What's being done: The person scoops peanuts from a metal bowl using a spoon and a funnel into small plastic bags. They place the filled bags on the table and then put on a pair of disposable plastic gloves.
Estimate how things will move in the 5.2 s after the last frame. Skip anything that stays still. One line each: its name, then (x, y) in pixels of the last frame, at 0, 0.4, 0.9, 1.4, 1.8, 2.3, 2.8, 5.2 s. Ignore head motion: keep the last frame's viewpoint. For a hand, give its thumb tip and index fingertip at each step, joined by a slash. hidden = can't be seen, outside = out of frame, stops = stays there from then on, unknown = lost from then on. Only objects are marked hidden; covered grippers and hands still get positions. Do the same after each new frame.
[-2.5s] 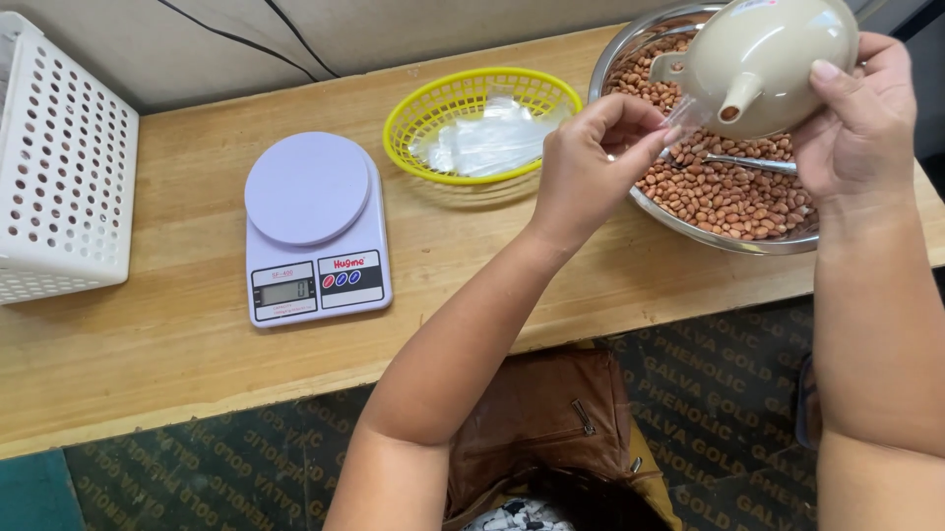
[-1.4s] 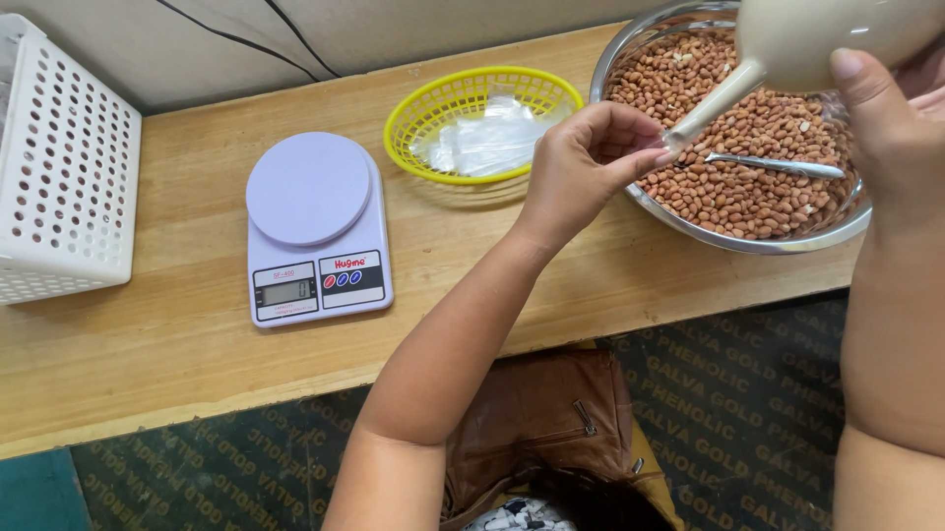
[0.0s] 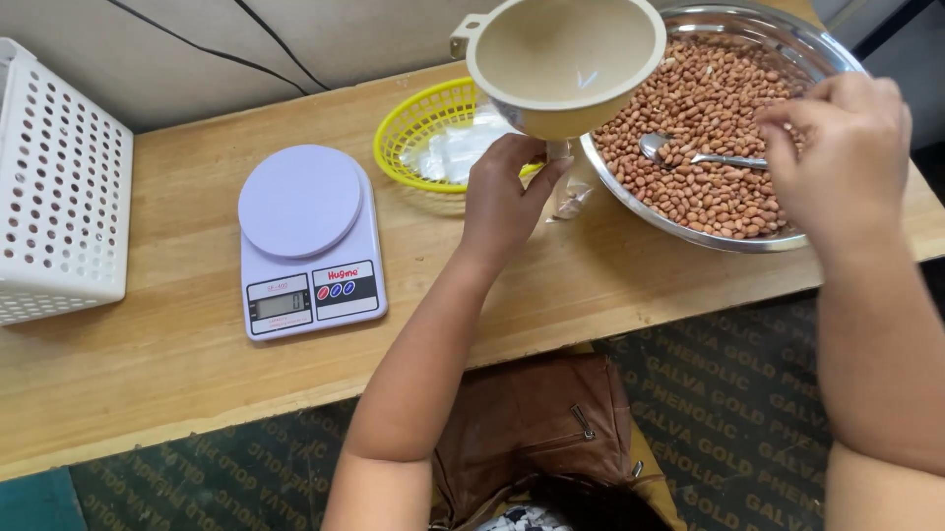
beige plastic funnel: (565, 66) (590, 79) (581, 80) (599, 92) (594, 96) (591, 97) (600, 98) (620, 125)
long metal spoon: (716, 158) (725, 160) (756, 117) (778, 86) (759, 97) (760, 101) (778, 99) (843, 19)
left hand: (567, 162)/(557, 155) (574, 171)/(566, 165) (563, 171)/(553, 175) (571, 178)/(558, 171) (567, 177)/(554, 180) (564, 178)/(552, 178) (564, 178)/(556, 181) (559, 195)/(562, 184)
right hand: (773, 122)/(774, 124) (776, 175)/(788, 159) (824, 102)/(838, 86) (874, 24)/(841, 39) (884, 24)/(841, 47) (875, 39)/(844, 50) (901, 43)/(858, 58) outside

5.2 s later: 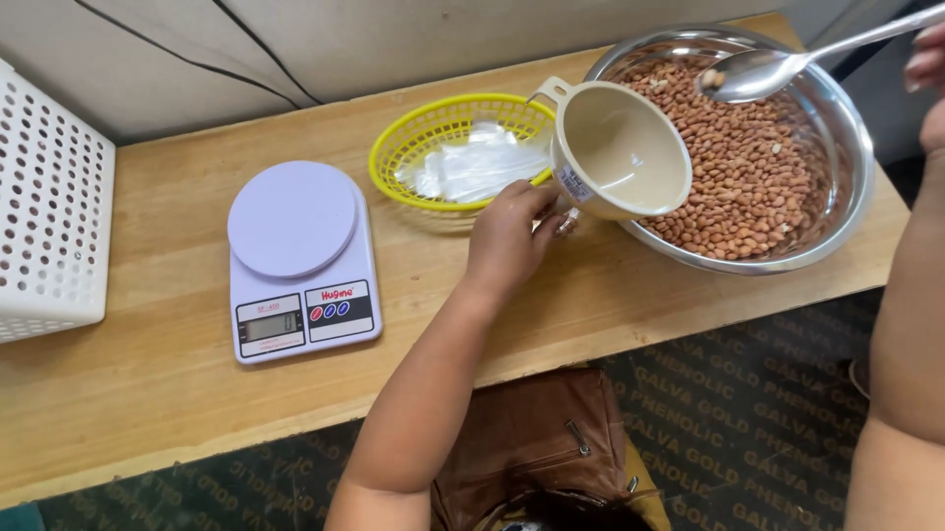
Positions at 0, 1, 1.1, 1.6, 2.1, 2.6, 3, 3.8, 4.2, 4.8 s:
beige plastic funnel: (616, 150) (636, 58) (648, 55) (663, 54) (660, 108) (677, 120) (762, 126) (690, 106) (685, 122) (709, 106)
long metal spoon: (824, 52) (858, 36) (835, 82) (805, 143) (736, 167) (718, 182) stops
small clear plastic bag: (567, 221) (611, 217) (614, 222) (621, 238) (539, 270) (553, 276) (566, 274) (549, 253) (546, 256) (563, 260)
left hand: (556, 217)/(558, 206) (628, 174)/(636, 156) (637, 167)/(645, 159) (640, 166)/(660, 151) (578, 173)/(580, 175) (573, 150)/(579, 148) (629, 163)/(640, 141) (570, 162)/(567, 157) (571, 164)/(565, 158) (605, 184)/(599, 176)
right hand: outside/(927, 30) outside outside (925, 110)/(892, 116) (783, 161)/(800, 157) (726, 172)/(785, 96) (656, 133)/(660, 132) (712, 55)/(729, 41) (690, 74)/(731, 69) (706, 118)/(738, 93)

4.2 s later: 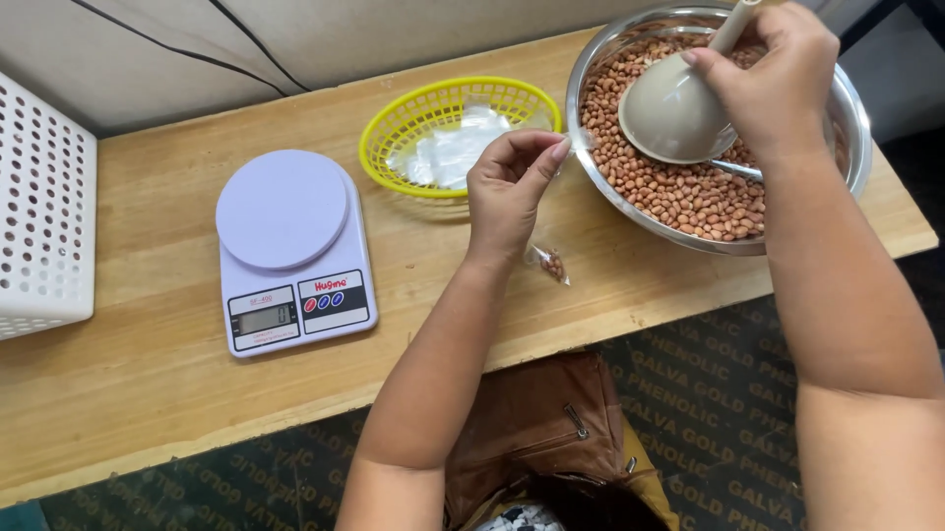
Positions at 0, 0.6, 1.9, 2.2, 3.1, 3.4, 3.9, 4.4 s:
beige plastic funnel: (681, 103) (706, 85) (744, 69) (704, 99) (686, 95) (738, 78) (778, 47) (767, 48)
small clear plastic bag: (540, 243) (557, 247) (552, 243) (550, 248) (551, 235) (544, 237) (553, 227) (552, 228)
left hand: (564, 148)/(558, 143) (600, 169)/(594, 160) (582, 162)/(575, 156) (571, 158)/(566, 152) (578, 157)/(568, 154) (575, 159)/(565, 150) (572, 160)/(570, 145) (573, 162)/(574, 145)
right hand: (686, 53)/(728, 46) (703, 98)/(736, 71) (769, 11)/(829, 16) (730, 42)/(762, 32) (690, 159)/(763, 19) (748, 98)/(797, 49) (814, 65)/outside (792, 68)/(824, 5)

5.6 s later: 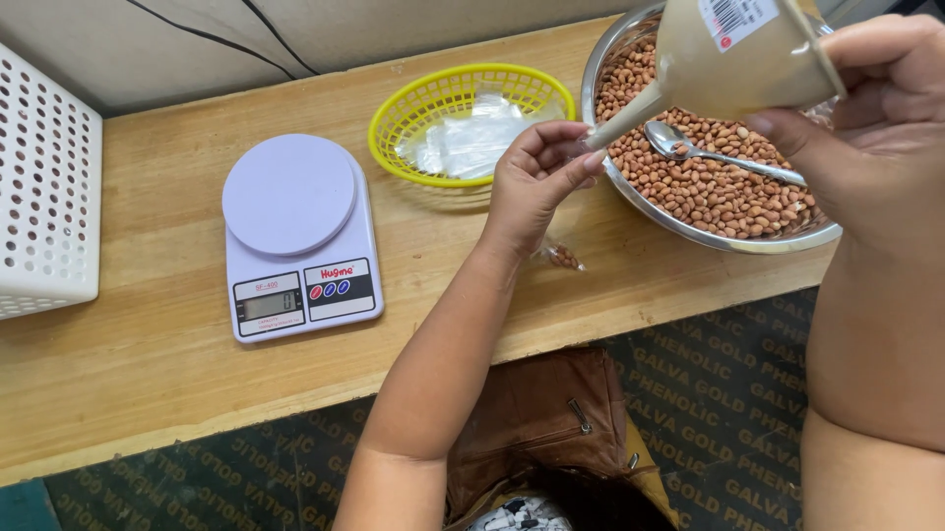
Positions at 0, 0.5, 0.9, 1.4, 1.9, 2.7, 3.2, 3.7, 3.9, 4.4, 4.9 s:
beige plastic funnel: (734, 56) (666, 95) (601, 64) (592, 66) (598, 84) (629, 74) (669, 37) (585, 12) (581, 20) (592, 62) (611, 112)
long metal spoon: (728, 159) (727, 160) (727, 160) (757, 142) (762, 120) (757, 27) (776, 63) (797, 101) (805, 116) (802, 121) (828, 73)
small clear plastic bag: (555, 233) (563, 245) (542, 238) (534, 225) (533, 227) (540, 228) (571, 208) (582, 153) (560, 178) (531, 215) (534, 225)
left hand: (599, 162)/(586, 135) (608, 175)/(599, 148) (579, 152)/(571, 124) (546, 151)/(542, 130) (543, 156)/(541, 127) (572, 155)/(574, 123) (615, 121)/(608, 94) (618, 78)/(614, 41) (595, 105)/(582, 77) (563, 153)/(551, 143) (551, 182)/(554, 168)
right hand: (745, 114)/(808, 49) (693, 197)/(698, 135) (770, 181)/(777, 166) (799, 150)/(807, 134) (845, 88)/(833, 93) outside unknown

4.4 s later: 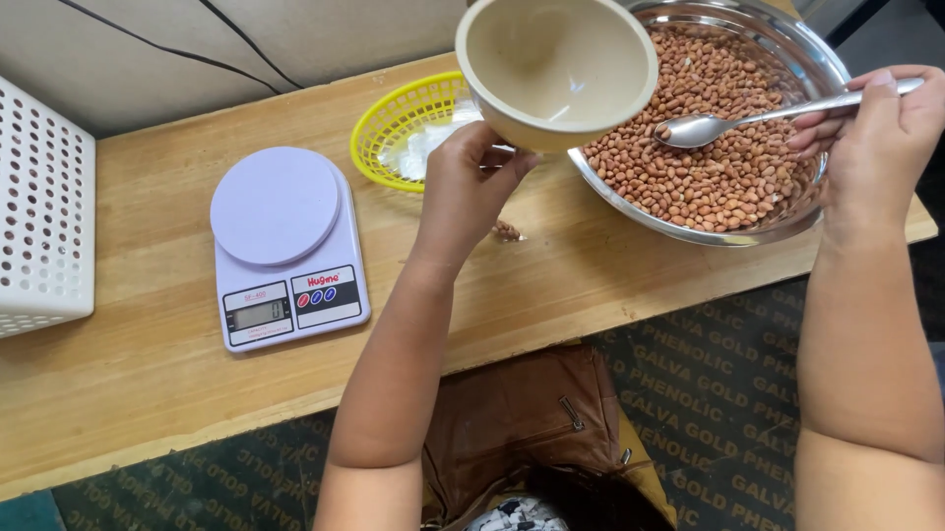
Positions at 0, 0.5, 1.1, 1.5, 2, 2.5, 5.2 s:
beige plastic funnel: (557, 68) (583, 115) (563, 60) (475, 9) (552, 52) (553, 73) (556, 163)
long metal spoon: (774, 115) (795, 68) (828, 22) (782, 126) (745, 131) (766, 125) (703, 151)
small clear plastic bag: (506, 218) (513, 228) (515, 216) (525, 148) (494, 232) (494, 241) hidden
left hand: (534, 157)/(523, 148) (529, 186)/(530, 171) (543, 159)/(536, 143) (532, 79)/(530, 58) (530, 137)/(522, 124) (533, 163)/(529, 149) (520, 217)/(513, 203)
right hand: (883, 85)/(869, 80) outside/(908, 32) outside/(903, 76) (908, 92)/(870, 103) (832, 94)/(821, 102) (865, 95)/(856, 95) unknown

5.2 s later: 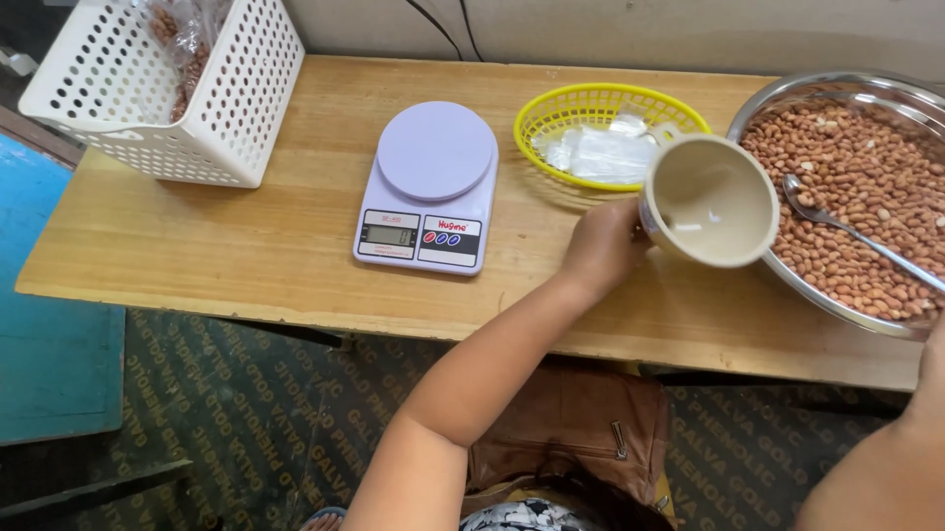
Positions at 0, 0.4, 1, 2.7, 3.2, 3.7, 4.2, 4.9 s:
beige plastic funnel: (709, 201) (701, 160) (689, 168) (638, 146) (642, 150) (653, 143) (654, 149) (691, 170)
long metal spoon: (856, 235) (856, 235) (856, 235) (856, 235) (856, 235) (856, 235) (869, 240) (928, 211)
small clear plastic bag: hidden hidden (634, 248) (616, 253) (614, 253) (626, 252) (632, 258) (636, 260)
left hand: (651, 240)/(649, 225) (653, 219)/(643, 218) (649, 229)/(641, 218) (627, 222)/(608, 201) (619, 222)/(595, 204) (640, 228)/(625, 190) (649, 224)/(639, 202) (650, 235)/(651, 209)

